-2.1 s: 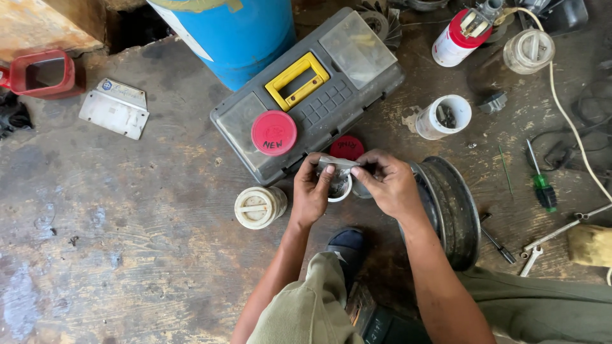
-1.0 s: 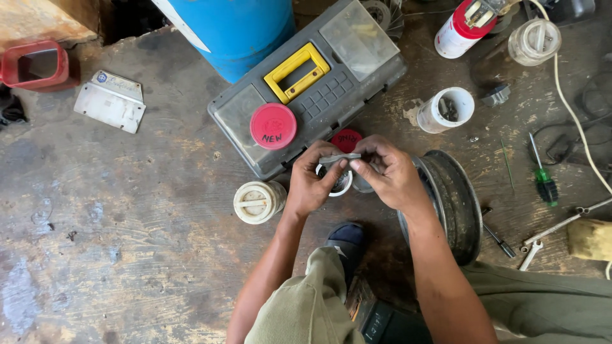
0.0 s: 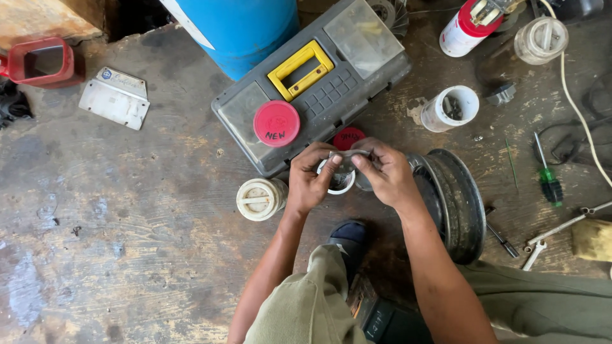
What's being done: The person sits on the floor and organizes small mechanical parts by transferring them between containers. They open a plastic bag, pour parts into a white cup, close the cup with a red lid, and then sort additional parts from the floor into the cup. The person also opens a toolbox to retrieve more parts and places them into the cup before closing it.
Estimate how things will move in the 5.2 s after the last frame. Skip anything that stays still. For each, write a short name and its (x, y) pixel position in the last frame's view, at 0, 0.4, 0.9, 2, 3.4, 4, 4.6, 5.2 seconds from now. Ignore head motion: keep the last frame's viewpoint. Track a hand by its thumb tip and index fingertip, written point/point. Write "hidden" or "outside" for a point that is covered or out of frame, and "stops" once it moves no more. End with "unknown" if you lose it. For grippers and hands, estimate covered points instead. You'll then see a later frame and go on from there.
small plastic bag of parts: (345, 161) (342, 168) (339, 176) hidden hidden hidden hidden hidden
red lid marked NEW: (276, 123) (276, 123) (276, 123) (276, 123) (276, 123) (332, 183) (334, 176) (336, 176)
round grey inner cap: (362, 182) (364, 177) (365, 173) (332, 171) hidden hidden hidden hidden
left hand: (339, 155)/(341, 161) (335, 162)/(336, 159) (334, 179)/(321, 170) (309, 172)/(315, 175) (325, 194)/(308, 172) (345, 200)/(326, 173) stops
right hand: (353, 163)/(354, 164) (350, 167)/(351, 166) (352, 195)/(370, 164) (321, 184)/(322, 162) (279, 161)/(276, 111) (342, 202)/(322, 166) (320, 191)/(341, 163) (327, 197)/(346, 167)

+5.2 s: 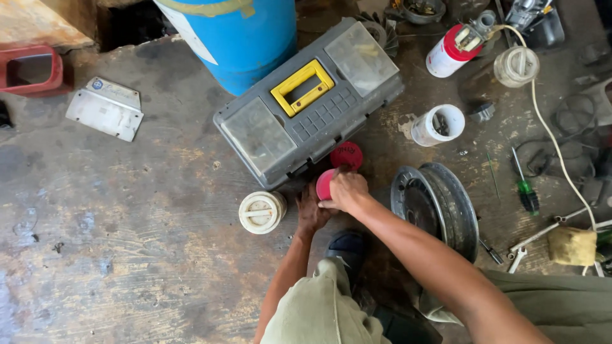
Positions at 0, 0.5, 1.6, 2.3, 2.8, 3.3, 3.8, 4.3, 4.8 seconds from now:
red lid marked NEW: (331, 185) (331, 192) (252, 115) (239, 120) (223, 129) stops
white labelled plastic jar: hidden hidden (259, 142) hidden hidden (240, 138) stops
dark red lid with black writing: (346, 156) (346, 156) (346, 156) (346, 156) (346, 156) (346, 156) (346, 156) (356, 165) (402, 138)
left hand: (338, 209)/(320, 185) (336, 210)/(320, 187) (288, 140)/(240, 119) (339, 180)/(320, 166) (451, 174)/(465, 149) (454, 113)/(453, 100) (400, 131)/(396, 129) (351, 158)/(358, 148) (394, 164)/(383, 122)
right hand: (323, 205)/(341, 175) (335, 212)/(330, 171) (325, 130)/(326, 92) (529, 152)/(545, 118) outside (522, 163)/(525, 157) (468, 147)/(483, 109) (429, 143)/(448, 119) (419, 149)/(438, 130)

